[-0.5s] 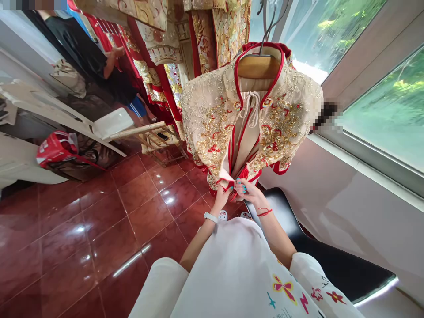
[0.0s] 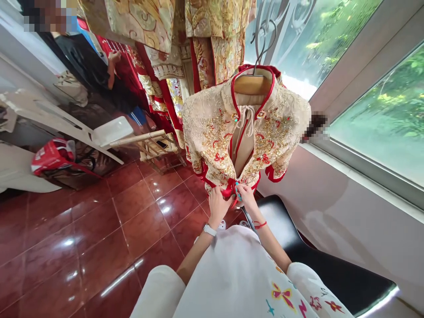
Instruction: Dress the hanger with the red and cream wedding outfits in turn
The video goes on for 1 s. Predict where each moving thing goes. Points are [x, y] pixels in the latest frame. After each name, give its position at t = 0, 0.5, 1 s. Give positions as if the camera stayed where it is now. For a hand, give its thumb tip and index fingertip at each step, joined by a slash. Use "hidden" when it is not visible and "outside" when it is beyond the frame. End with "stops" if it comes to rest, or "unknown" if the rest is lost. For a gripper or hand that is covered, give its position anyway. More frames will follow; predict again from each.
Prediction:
left hand: [230, 194]/[226, 190] [231, 177]/[232, 179] [235, 165]/[234, 162]
right hand: [234, 185]/[239, 192] [232, 174]/[237, 181] [239, 161]/[244, 170]

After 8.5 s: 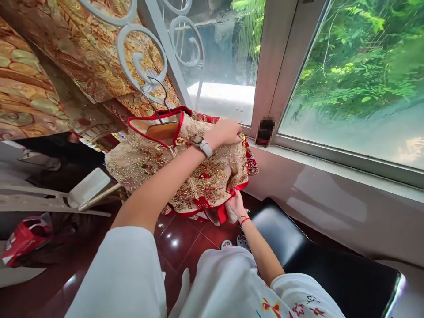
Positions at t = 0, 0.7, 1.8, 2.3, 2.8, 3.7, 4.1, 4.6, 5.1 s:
cream embroidered jacket with red trim: [189, 172] [191, 174] [189, 170] [185, 171] [190, 169] [198, 161] [204, 163] [210, 166] [194, 164]
left hand: [237, 139]/[237, 139] [240, 140]/[240, 139] [239, 136]/[240, 132] [236, 125]/[238, 129] [181, 197]/[172, 189] [183, 187]/[180, 184] unknown

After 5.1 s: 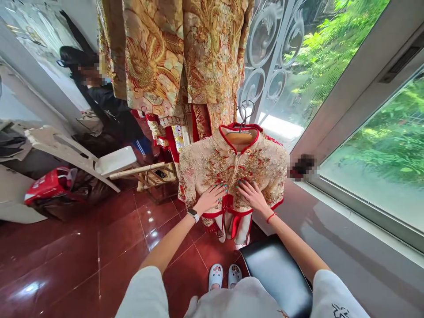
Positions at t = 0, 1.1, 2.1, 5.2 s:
cream embroidered jacket with red trim: [234, 172] [235, 185] [253, 181] [302, 295]
cream and red drawstring skirt: [231, 227] [231, 227] [231, 227] [237, 189]
left hand: [217, 200]/[226, 192] [234, 155]/[236, 150] [193, 147]/[192, 142] [222, 244]/[225, 245]
right hand: [245, 195]/[239, 188] [236, 169]/[236, 169] [251, 224]/[255, 231] [274, 207]/[273, 194]

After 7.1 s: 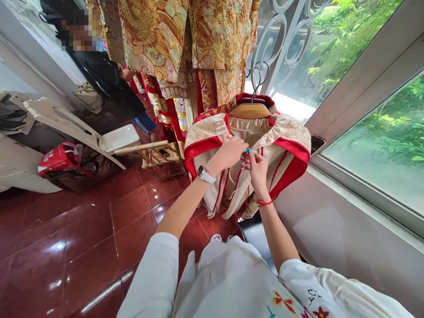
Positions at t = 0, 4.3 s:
cream and red drawstring skirt: [244, 168] [293, 259]
wooden hanger with metal hook: [251, 110] [304, 258]
red jacket with gold embroidery: [262, 100] [241, 149]
left hand: [241, 149]/[243, 153] [241, 139]/[242, 141]
right hand: [246, 148]/[245, 155] [303, 264]/[305, 263]

